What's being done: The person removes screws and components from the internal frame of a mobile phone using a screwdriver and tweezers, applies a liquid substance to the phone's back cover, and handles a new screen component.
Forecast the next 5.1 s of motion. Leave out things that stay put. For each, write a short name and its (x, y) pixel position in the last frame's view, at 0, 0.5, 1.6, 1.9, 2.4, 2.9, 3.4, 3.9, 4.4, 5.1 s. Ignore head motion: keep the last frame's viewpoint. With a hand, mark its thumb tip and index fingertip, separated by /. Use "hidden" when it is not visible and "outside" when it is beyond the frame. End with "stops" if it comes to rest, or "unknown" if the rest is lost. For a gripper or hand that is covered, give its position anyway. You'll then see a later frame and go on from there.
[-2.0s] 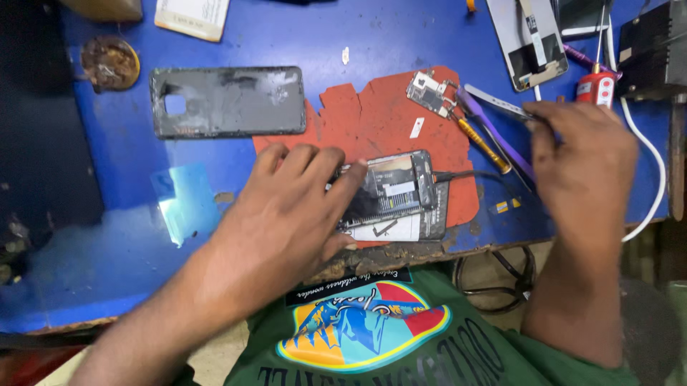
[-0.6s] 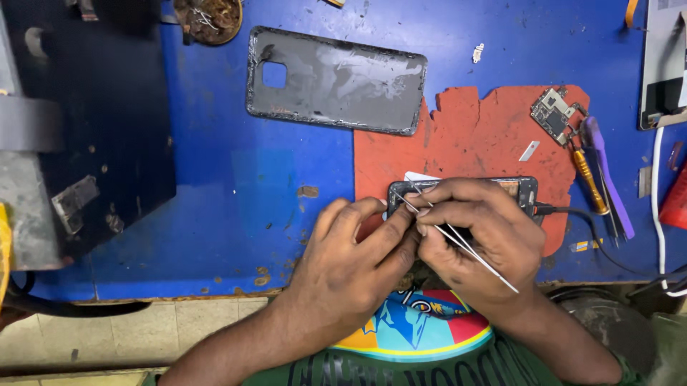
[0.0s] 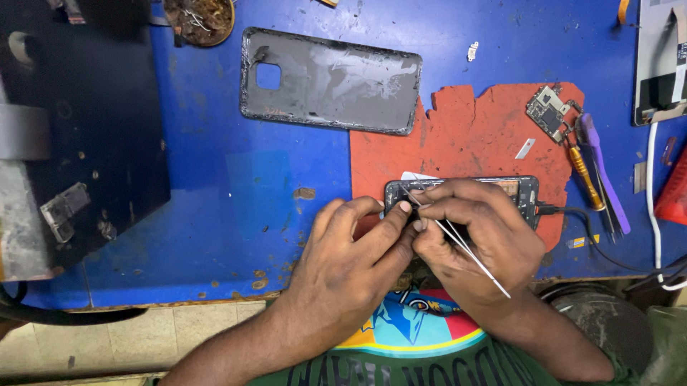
opened black smartphone: (462, 199) (462, 199) (463, 212) (474, 215) (471, 235) (457, 233) (453, 226) (454, 226) (449, 227) (444, 225)
silver metal tweezers: (456, 243) (455, 243) (657, 203) (583, 179) (570, 166) stops
red electric rotary tool with thin metal shaft: (674, 195) (674, 195) (674, 195) (674, 195) outside (574, 272) (556, 241) (559, 239) (531, 233) (501, 228)
left hand: (395, 264)/(410, 228) (393, 268)/(408, 231) (405, 261)/(417, 225) (417, 259)/(423, 211) (410, 273)/(420, 238) (408, 274)/(425, 234) (404, 267)/(418, 226) (406, 266)/(420, 225) (404, 268)/(418, 225) (403, 267)/(415, 228)
right hand: (421, 216)/(432, 207) (422, 215)/(432, 205) (600, 188)/(646, 174) (585, 205)/(613, 180) outside (517, 259)/(531, 202) (540, 249)/(538, 201) (537, 251)/(542, 201) (521, 244)/(522, 199) (506, 232)/(498, 191)

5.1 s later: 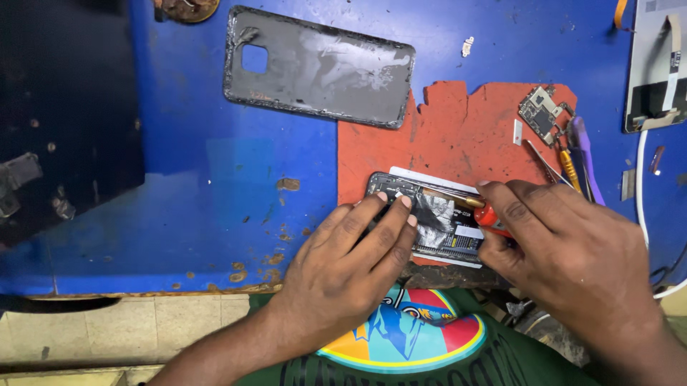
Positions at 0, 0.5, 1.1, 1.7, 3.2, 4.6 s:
opened black smartphone: (435, 220) (434, 220) (434, 219) (434, 219) (430, 218) (462, 216)
red electric rotary tool with thin metal shaft: (494, 219) (490, 199) (475, 99) (463, 30) (463, 21) (457, 278)
left hand: (392, 261)/(406, 222) (392, 263)/(403, 225) (389, 258)/(404, 227) (386, 256)/(400, 231) (384, 257)/(396, 228) (401, 257)/(416, 192)
right hand: (493, 229)/(488, 188) (491, 213)/(483, 171) (497, 105)/(438, 73) (471, 103)/(409, 76) (437, 149)/(372, 124) (460, 288)/(467, 263)

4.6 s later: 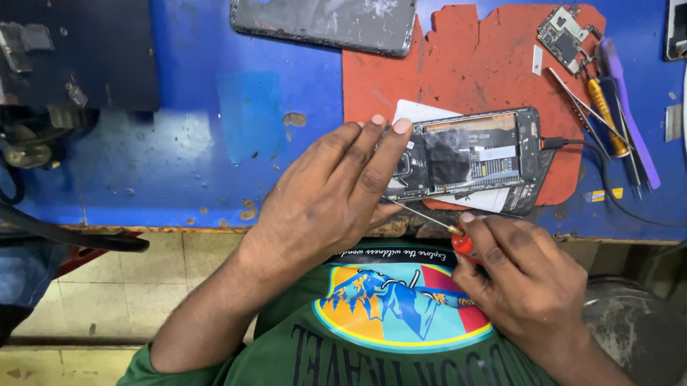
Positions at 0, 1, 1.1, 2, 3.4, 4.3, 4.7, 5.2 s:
opened black smartphone: (451, 155) (452, 152) (452, 150) (455, 152) (454, 155) (452, 157) (463, 148) (466, 147)
red electric rotary tool with thin metal shaft: (466, 248) (459, 250) (459, 250) (504, 225) (492, 214) (479, 252) (465, 280) (454, 283)
left hand: (397, 210)/(398, 123) (397, 208)/(399, 126) (398, 207)/(400, 125) (374, 200)/(388, 115) (374, 207)/(388, 115) (375, 208)/(391, 123) (387, 204)/(399, 121) (390, 209)/(404, 126)
right hand: (466, 251)/(468, 219) (458, 262)/(462, 219) (457, 261)/(461, 219) (511, 234)/(510, 201) (503, 230)/(486, 188) (493, 277)/(486, 256) (447, 296)/(461, 244) (436, 292)/(443, 248)

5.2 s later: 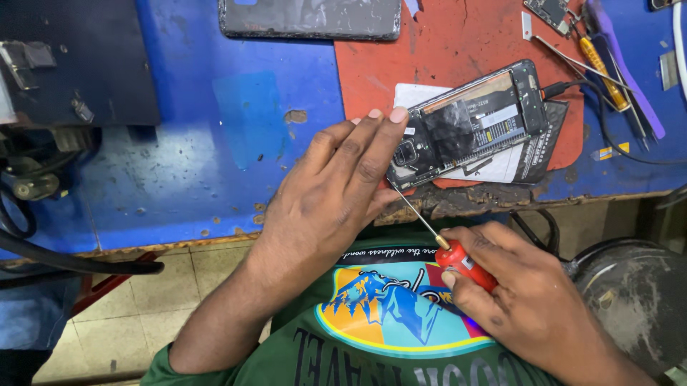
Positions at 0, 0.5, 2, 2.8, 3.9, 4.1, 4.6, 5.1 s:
red electric rotary tool with thin metal shaft: (468, 268) (463, 272) (450, 259) (458, 246) (443, 251) (445, 257) stops
left hand: (393, 199)/(395, 113) (391, 201)/(399, 109) (401, 205)/(401, 110) (400, 207)/(388, 94) (400, 205)/(388, 95) (398, 201)/(391, 106) (394, 198)/(389, 98) (394, 199)/(383, 91)
right hand: (450, 279)/(452, 233) (443, 281)/(445, 239) (435, 266)/(436, 225) (446, 246)/(447, 208) (429, 256)/(432, 216) (432, 261)/(431, 221) (436, 269)/(435, 231) (433, 265)/(433, 227)

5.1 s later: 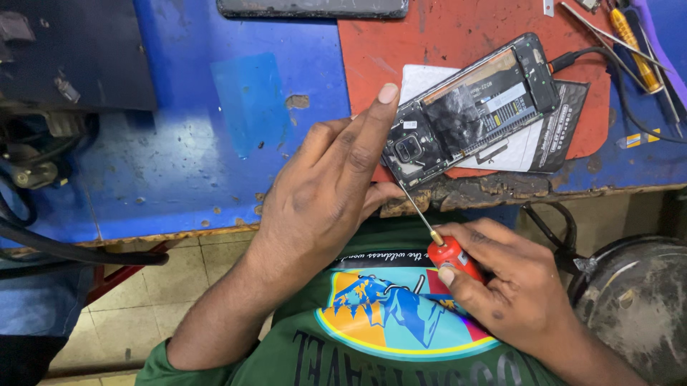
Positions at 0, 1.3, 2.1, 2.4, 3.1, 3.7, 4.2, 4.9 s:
opened black smartphone: (468, 112) (447, 118) (439, 136) (429, 132) (425, 134) stops
red electric rotary tool with thin metal shaft: (457, 263) (518, 264) outside outside outside (616, 154) (673, 151) (634, 155)
left hand: (402, 199)/(386, 86) (318, 302)/(304, 292) (405, 207)/(399, 119) (382, 193)/(387, 86) (379, 190)/(381, 80) (377, 192)/(380, 85) stops
right hand: (444, 267)/(444, 227) (515, 273)/(500, 240) (602, 190)/(636, 139) (615, 187)/(617, 151) (626, 175)/(621, 138) (585, 198)/(571, 146) (652, 172)/(620, 138) (613, 187)/(594, 143)

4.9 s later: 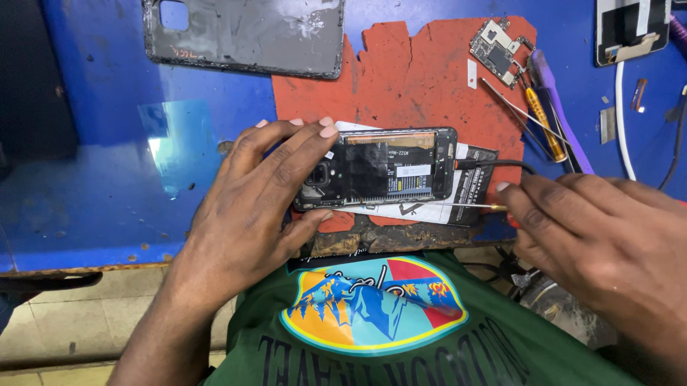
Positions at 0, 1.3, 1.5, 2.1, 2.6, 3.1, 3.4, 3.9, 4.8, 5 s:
red electric rotary tool with thin metal shaft: (514, 220) (438, 229) (423, 232) (407, 236) (513, 181) (686, 92) (616, 109) stops
purple plastic pry tool: (562, 116) (562, 116) (562, 116) (562, 116) (562, 116) (562, 116) (550, 73) (407, 212) (533, 226) (502, 221)
left hand: (328, 221)/(327, 127) (327, 221)/(322, 128) (325, 221)/(319, 128) (323, 223)/(320, 129) (324, 221)/(316, 128) (325, 218)/(316, 122) (320, 216)/(308, 120) (301, 215)/(307, 121) stops
right hand: (528, 224)/(514, 185) (477, 229)/(467, 187) (468, 241)/(454, 190) (458, 253)/(446, 192) (448, 231)/(433, 192) (589, 93)/(642, 43) (559, 98)/(573, 94) (376, 229)/(363, 210) (480, 222)/(479, 204) (464, 232)/(465, 215)

